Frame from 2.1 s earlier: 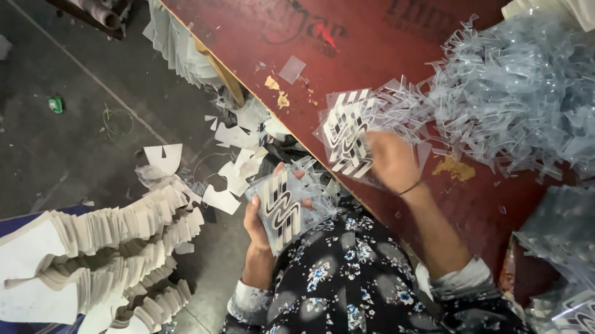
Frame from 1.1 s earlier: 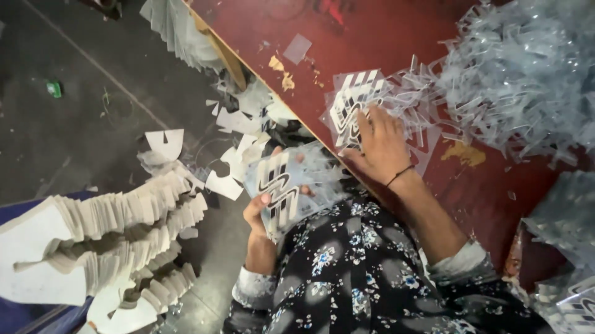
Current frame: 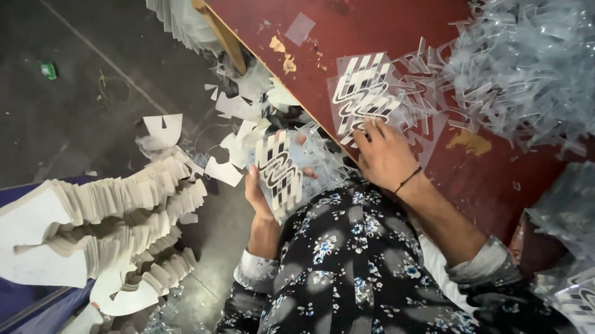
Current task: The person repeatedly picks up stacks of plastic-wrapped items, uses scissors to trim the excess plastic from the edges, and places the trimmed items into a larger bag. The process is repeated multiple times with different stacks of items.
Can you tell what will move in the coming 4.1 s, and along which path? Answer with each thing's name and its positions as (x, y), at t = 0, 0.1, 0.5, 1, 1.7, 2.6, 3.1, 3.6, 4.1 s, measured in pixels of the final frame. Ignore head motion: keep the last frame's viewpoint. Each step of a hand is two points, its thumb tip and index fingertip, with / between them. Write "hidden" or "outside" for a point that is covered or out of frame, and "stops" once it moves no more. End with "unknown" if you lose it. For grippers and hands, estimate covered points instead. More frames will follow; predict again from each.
stack of printed plastic sheets: (286, 173) (286, 173) (294, 172) (297, 176) (308, 174) (296, 186) (300, 176) (287, 191) (286, 182)
striped clear plastic sheet: (364, 116) (365, 116) (356, 112) (379, 112) (310, 171) hidden hidden hidden hidden
striped clear plastic sheet: (361, 79) (361, 79) (361, 79) (361, 79) (361, 79) (361, 79) (361, 79) (361, 79) (366, 97)
left hand: (249, 165)/(282, 134) (252, 167)/(283, 134) (273, 172)/(290, 130) (274, 174)/(295, 134) (282, 161)/(311, 152) (268, 198)/(303, 134) (287, 186)/(304, 129) (254, 190)/(284, 141) (247, 174)/(277, 137)
right hand: (360, 156)/(356, 131) (364, 151)/(359, 131) (380, 146)/(373, 135) (406, 135)/(407, 128) (334, 218)/(329, 203) (535, 107)/(542, 94) (323, 219)/(326, 155) (347, 129)/(357, 97) (382, 115)/(374, 98)

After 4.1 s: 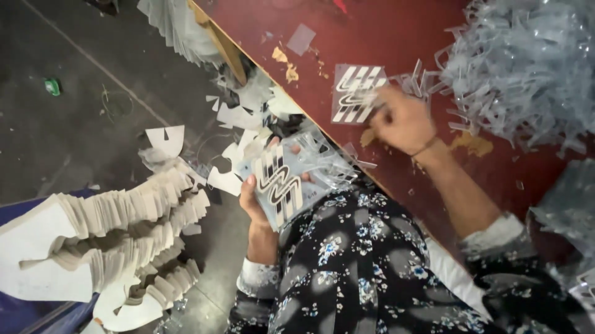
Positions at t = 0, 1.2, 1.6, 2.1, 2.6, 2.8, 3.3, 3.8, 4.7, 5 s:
stack of printed plastic sheets: (286, 183) (326, 176) (375, 174) (398, 169) (397, 154) (396, 157) (396, 168) (393, 150) (425, 202) (424, 199)
scissors with cloth-wrapped handles: (520, 244) (520, 244) (520, 244) (520, 244) (539, 249) (513, 248) (497, 311) outside outside outside
left hand: (248, 176)/(277, 139) (320, 195)/(328, 130) (363, 215)/(380, 136) (395, 180)/(394, 149) (383, 160)/(386, 146) (383, 164)/(382, 151) (393, 177)/(401, 151) (378, 173)/(402, 133) (414, 224)/(446, 186) (424, 215)/(443, 176)
right hand: (381, 114)/(372, 98) (337, 220)/(331, 205) (395, 185)/(387, 172) (406, 179)/(414, 159) (458, 244)/(485, 231) (448, 249)/(467, 245) (418, 274)/(389, 272) outside/(403, 249) (412, 319)/(462, 225) (417, 318)/(464, 219)

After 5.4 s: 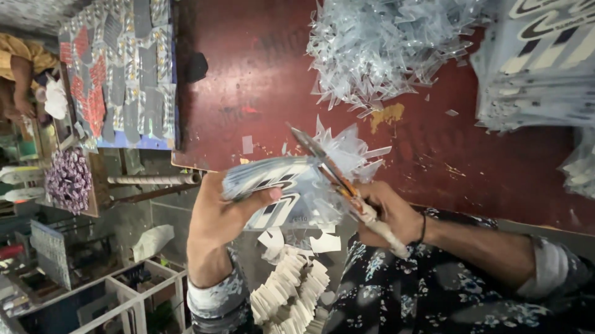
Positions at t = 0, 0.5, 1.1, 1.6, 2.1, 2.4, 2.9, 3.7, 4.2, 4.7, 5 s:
stack of printed plastic sheets: (274, 192) (250, 153) (263, 161) (266, 169) (284, 176) (290, 188) (299, 192) (307, 203) (311, 198) (300, 207) (304, 210)
scissors with cloth-wrapped handles: (353, 198) (366, 240) (355, 224) (353, 220) (353, 193) (357, 203) (365, 201) (384, 224) (383, 215) (382, 227) (382, 234)
left hand: (277, 194)/(274, 174) (254, 157)/(244, 131) (269, 170)/(258, 148) (275, 178)/(265, 160) (298, 177)/(280, 151) (316, 194)/(294, 166) (327, 198)/(313, 171) (330, 214)/(322, 182) (325, 211)/(318, 178) (321, 219)/(313, 188) (324, 227)/(317, 191)
right hand: (359, 234)/(356, 217) (381, 262)/(359, 258) (360, 261)/(333, 221) (359, 287)/(333, 214) (342, 240)/(334, 196) (365, 252)/(347, 209) (371, 237)/(358, 200) (373, 259)/(347, 208) (388, 209)/(376, 199) (378, 264)/(370, 231) (394, 273)/(370, 232)

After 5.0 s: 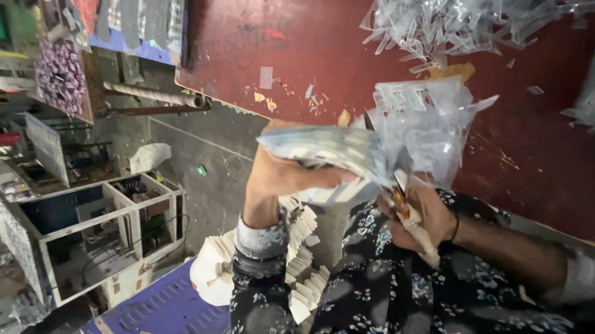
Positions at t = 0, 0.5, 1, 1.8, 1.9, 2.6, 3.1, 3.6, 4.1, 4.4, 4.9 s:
stack of printed plastic sheets: (327, 160) (330, 159) (348, 160) (321, 156) (309, 164) (347, 220) (263, 37) (295, 53) (306, 51) (316, 82) (314, 119)
scissors with cloth-wrapped handles: (402, 202) (403, 201) (415, 208) (396, 191) (397, 189) (405, 197) (423, 205) (380, 162) (395, 152) (386, 152) (402, 174)
clump of clear plastic offcuts: hidden hidden hidden (406, 134) (439, 126) (442, 132) (487, 79) (541, 117) stops
left hand: (346, 184)/(349, 140) (344, 182)/(347, 147) (355, 187)/(367, 141) (331, 166)/(330, 146) (324, 165)/(325, 144) (351, 207)/(353, 187) (288, 51)/(270, 11) (320, 61)/(299, 23) (327, 55)/(308, 14) (326, 87)/(307, 47) (322, 112)/(293, 105)
right hand: (400, 243)/(386, 197) (386, 226)/(380, 185) (399, 233)/(405, 207) (390, 257)/(383, 170) (398, 262)/(395, 202) (395, 269)/(393, 176) (398, 255)/(409, 227) (356, 234)/(353, 151) (423, 235)/(378, 133) (386, 180)/(356, 175) (378, 243)/(376, 152)

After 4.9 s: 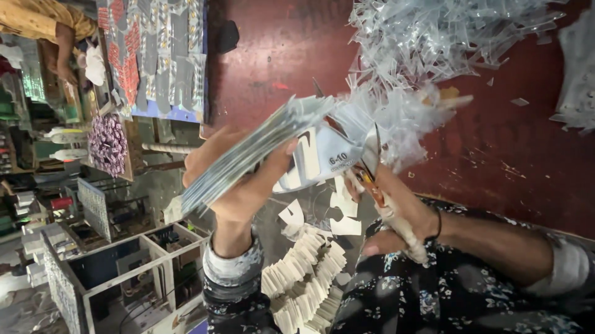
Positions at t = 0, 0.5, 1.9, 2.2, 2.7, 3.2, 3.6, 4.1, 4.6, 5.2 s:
stack of printed plastic sheets: (279, 148) (298, 165) (197, 80) (222, 75) (241, 85) (260, 95) (268, 98) (287, 108) (291, 110) (283, 156)
scissors with cloth-wrapped handles: (372, 186) (378, 195) (380, 194) (345, 169) (349, 159) (359, 161) (366, 167) (376, 173) (377, 172) (366, 194)
left hand: (285, 142)/(261, 140) (285, 159)/(272, 143) (203, 84)/(184, 67) (236, 79)/(216, 68) (247, 89)/(220, 69) (269, 98)/(251, 80) (280, 101)/(255, 74) (297, 110)/(275, 87) (303, 106)/(286, 87) (293, 158)/(261, 137)
right hand: (362, 253)/(346, 171) (357, 249)/(347, 168) (378, 272)/(366, 196) (342, 232)/(315, 187) (330, 216)/(331, 144) (337, 223)/(333, 157) (381, 172)/(350, 182) (388, 166)/(356, 176) (390, 175)/(383, 182) (369, 209)/(373, 197)

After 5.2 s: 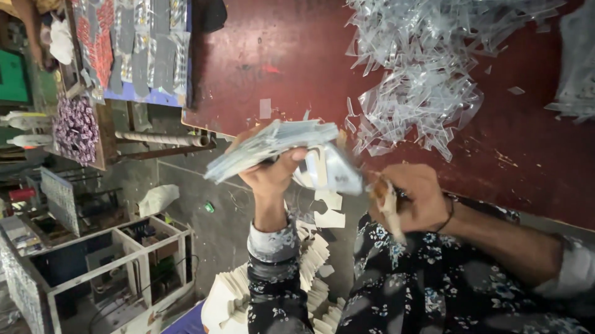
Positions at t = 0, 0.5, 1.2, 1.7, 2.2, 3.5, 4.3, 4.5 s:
stack of printed plastic sheets: (288, 151) (272, 119) (314, 167) (330, 181) (369, 140) outside outside outside
scissors with cloth-wrapped handles: (383, 195) (424, 150) (368, 125) stops
clump of clear plastic offcuts: (416, 109) (416, 109) (416, 109) (315, 82) (309, 51) hidden hidden hidden
left hand: (299, 154)/(266, 130) (267, 118)/(263, 111) (289, 164)/(304, 161) (314, 182)/(327, 183) (329, 164)/(344, 161) (587, 11)/outside outside outside
right hand: (372, 208)/(378, 197) (458, 195)/(492, 181) (440, 177)/(476, 127) (365, 91)/(368, 60) (401, 140)/(399, 126) outside outside outside

